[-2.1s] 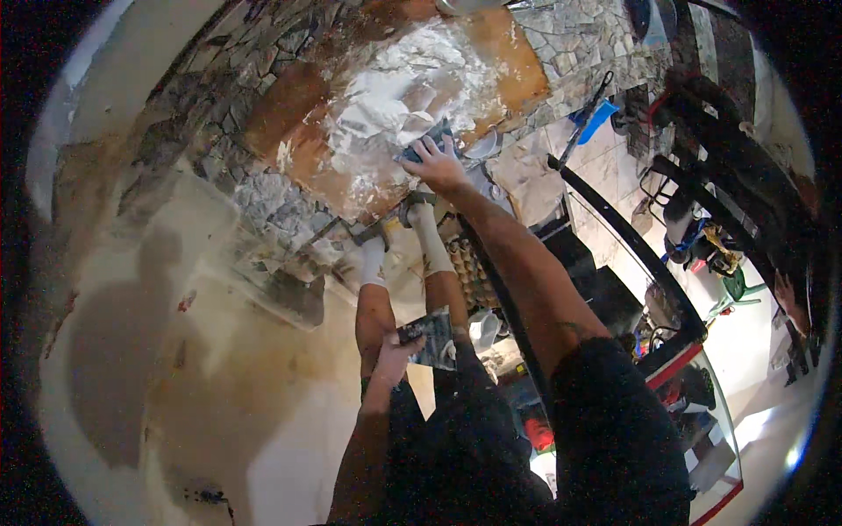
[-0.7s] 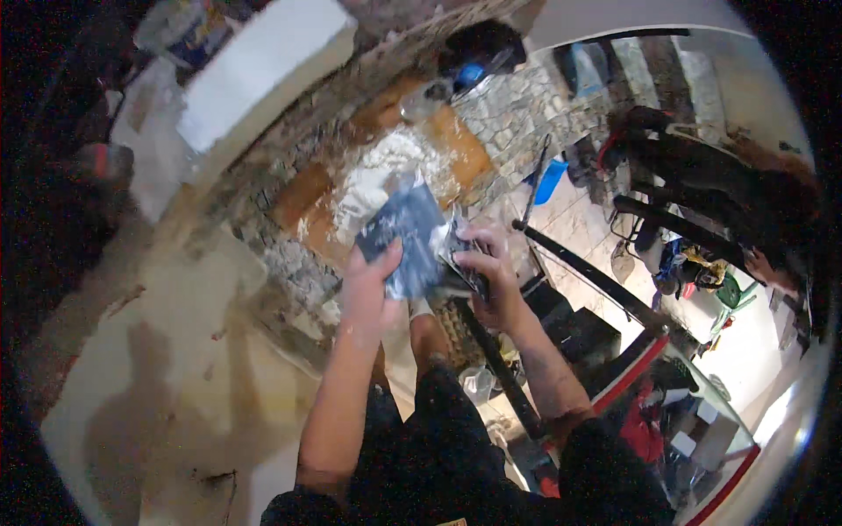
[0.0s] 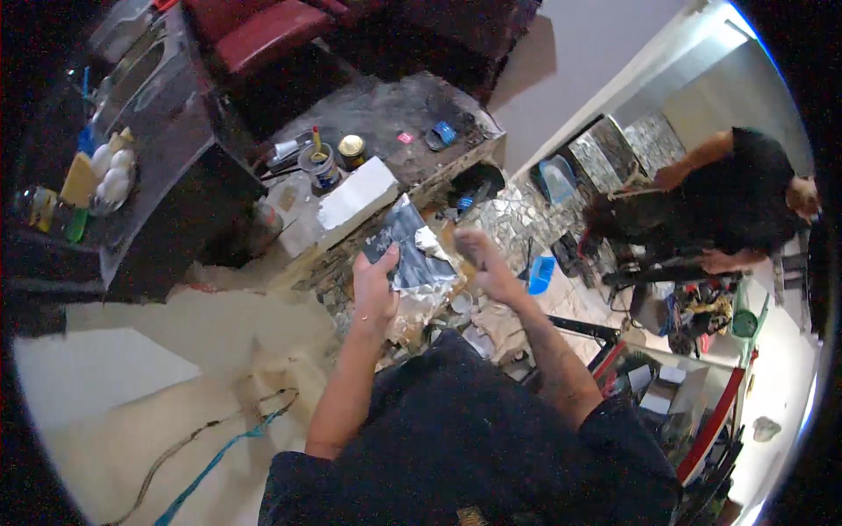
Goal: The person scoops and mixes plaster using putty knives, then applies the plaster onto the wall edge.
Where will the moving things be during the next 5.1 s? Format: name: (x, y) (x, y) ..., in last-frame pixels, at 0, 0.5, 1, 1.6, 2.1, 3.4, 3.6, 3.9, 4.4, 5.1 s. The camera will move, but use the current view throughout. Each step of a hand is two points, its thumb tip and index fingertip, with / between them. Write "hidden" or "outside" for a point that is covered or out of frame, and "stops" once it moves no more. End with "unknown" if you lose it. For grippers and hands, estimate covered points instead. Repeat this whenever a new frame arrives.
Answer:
wide steel putty knife: (412, 250) (390, 229) (351, 240) (312, 269) (326, 271) (348, 345) (341, 345) (331, 357) (335, 355) (340, 352)
dark steel putty knife: (468, 250) (414, 237) (423, 206) (352, 275) (358, 271) (137, 289) (82, 275) (78, 273) (69, 284) (116, 352)
left hand: (398, 245)/(391, 231) (379, 224)/(373, 217) (334, 239)/(332, 235) (309, 271)/(299, 263) (318, 269)/(312, 263) (338, 338)/(331, 332) (332, 342)/(325, 335) (319, 352)/(320, 348) unknown
right hand: (460, 270)/(458, 232) (437, 235)/(405, 226) (443, 234)/(408, 201) (382, 282)/(340, 271) (381, 289)/(350, 251) (154, 286)/(125, 248) (93, 272)/(68, 252) (92, 272)/(71, 256) (94, 301)/(68, 269) (140, 369)/(97, 336)

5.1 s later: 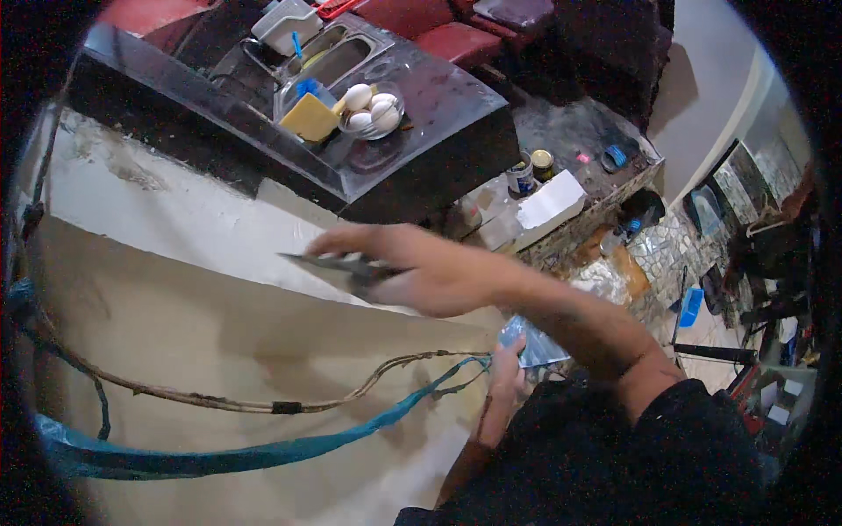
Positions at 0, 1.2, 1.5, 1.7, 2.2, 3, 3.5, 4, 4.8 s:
wide steel putty knife: (533, 343) (482, 279) (496, 302) (501, 305) (498, 333) (485, 291) (501, 261) (496, 260) (508, 301)
dark steel putty knife: (342, 274) (538, 305) (362, 202) (285, 171) (254, 172) (515, 202) (554, 252) (536, 263) (264, 127)
left hand: (526, 329)/(520, 320) (474, 282)/(454, 271) (489, 303)/(483, 296) (489, 306)/(485, 298) (495, 317)/(488, 309) (478, 292)/(471, 279) (491, 261)/(479, 248) (494, 256)/(481, 245) (500, 299)/(493, 289)
right hand: (374, 298)/(313, 253) (576, 297)/(528, 298) (400, 208)/(342, 163) (309, 178)/(268, 158) (283, 189)/(256, 156) (546, 230)/(502, 169) (569, 265)/(541, 239) (557, 267)/(521, 263) (284, 131)/(253, 111)

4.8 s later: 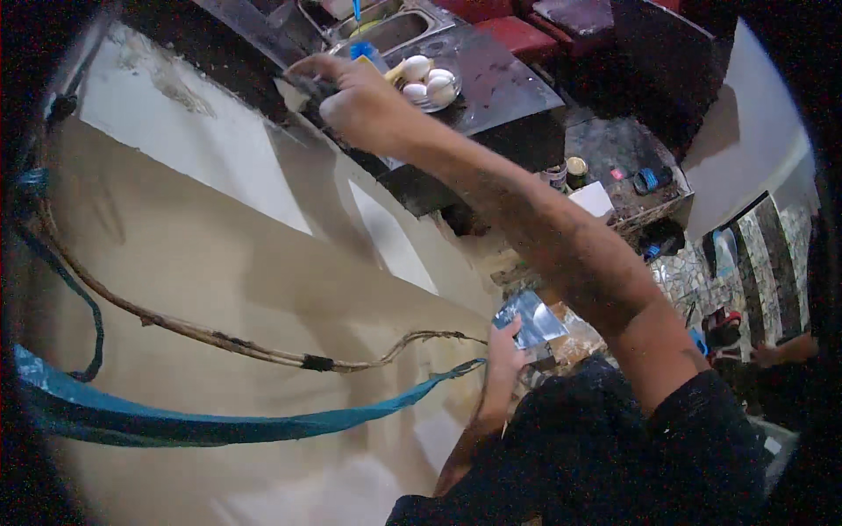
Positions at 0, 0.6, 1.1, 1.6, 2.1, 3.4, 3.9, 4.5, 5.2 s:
wide steel putty knife: (529, 320) (519, 348) (535, 334) (549, 253) (546, 303) (520, 364) (547, 298) (613, 242) (545, 263)
dark steel putty knife: (308, 105) (273, 146) (391, 259) (600, 259) (544, 180) (242, 184) (644, 232) (655, 262) (620, 264)
left hand: (521, 316)/(516, 305) (516, 329)/(513, 319) (527, 320)/(524, 309) (550, 251)/(534, 227) (541, 300)/(531, 280) (527, 334)/(514, 313) (545, 301)/(527, 283) (608, 236)/(590, 217) (543, 261)/(522, 255)
right hand: (333, 114)/(296, 82) (302, 171)/(276, 126) (431, 300)/(366, 230) (611, 293)/(598, 250) (548, 211)/(526, 155) (278, 221)/(245, 141) (667, 261)/(653, 193) (651, 278)/(646, 238) (639, 273)/(604, 255)

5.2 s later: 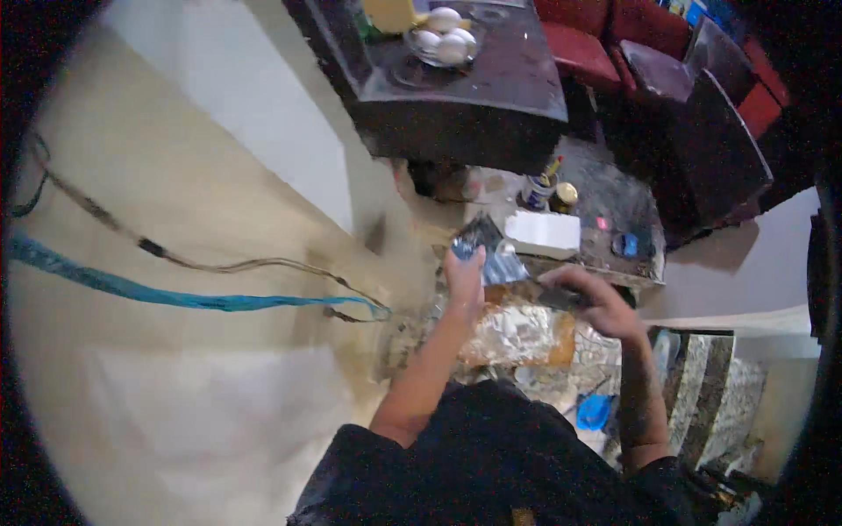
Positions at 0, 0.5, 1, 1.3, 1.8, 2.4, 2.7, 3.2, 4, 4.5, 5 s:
wide steel putty knife: (487, 252) (443, 313) (417, 321) (408, 323) (461, 313) (533, 254) (517, 267) (506, 258) (478, 266) (469, 261) (461, 267)
dark steel putty knife: (558, 292) (363, 92) (313, 61) (294, 77) (437, 240) (564, 284) (590, 279) (547, 256) (554, 297) (544, 296) (490, 313)
left hand: (485, 249)/(469, 232) (439, 308)/(434, 293) (429, 310)/(428, 292) (434, 311)/(433, 293) (455, 294)/(453, 275) (528, 253)/(522, 227) (514, 266)/(509, 236) (502, 250)/(499, 230) (475, 254)/(476, 243) (468, 255)/(462, 231) (465, 259)/(458, 240)
right hand: (574, 313)/(546, 274) (374, 108)/(363, 59) (324, 91)/(319, 48) (308, 105)/(306, 56) (440, 283)/(434, 201) (564, 315)/(560, 280) (581, 301)/(592, 260) (556, 278)/(542, 236) (558, 321)/(550, 279) (549, 312)/(533, 276) (509, 330)/(483, 305)

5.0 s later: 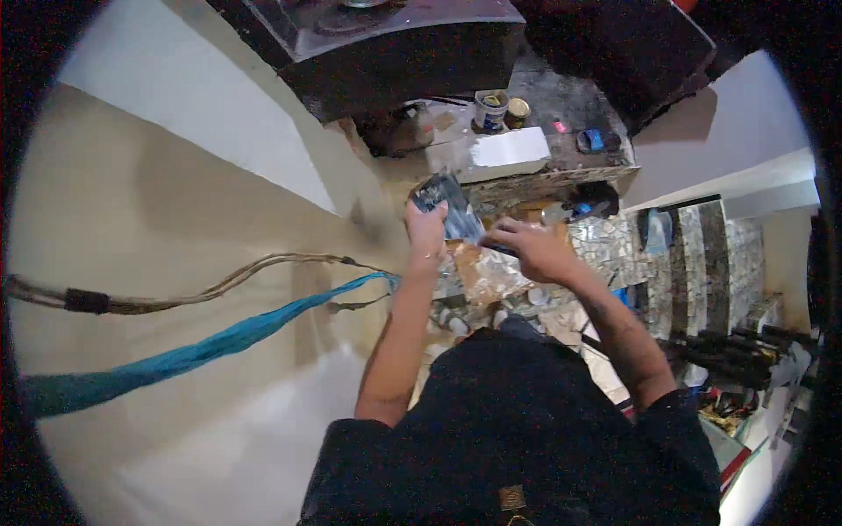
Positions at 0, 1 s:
wide steel putty knife: (447, 209) (441, 305)
dark steel putty knife: (497, 243) (273, 74)
left hand: (448, 199)/(433, 183) (443, 292)/(432, 272)
right hand: (523, 254)/(487, 237) (297, 95)/(277, 56)

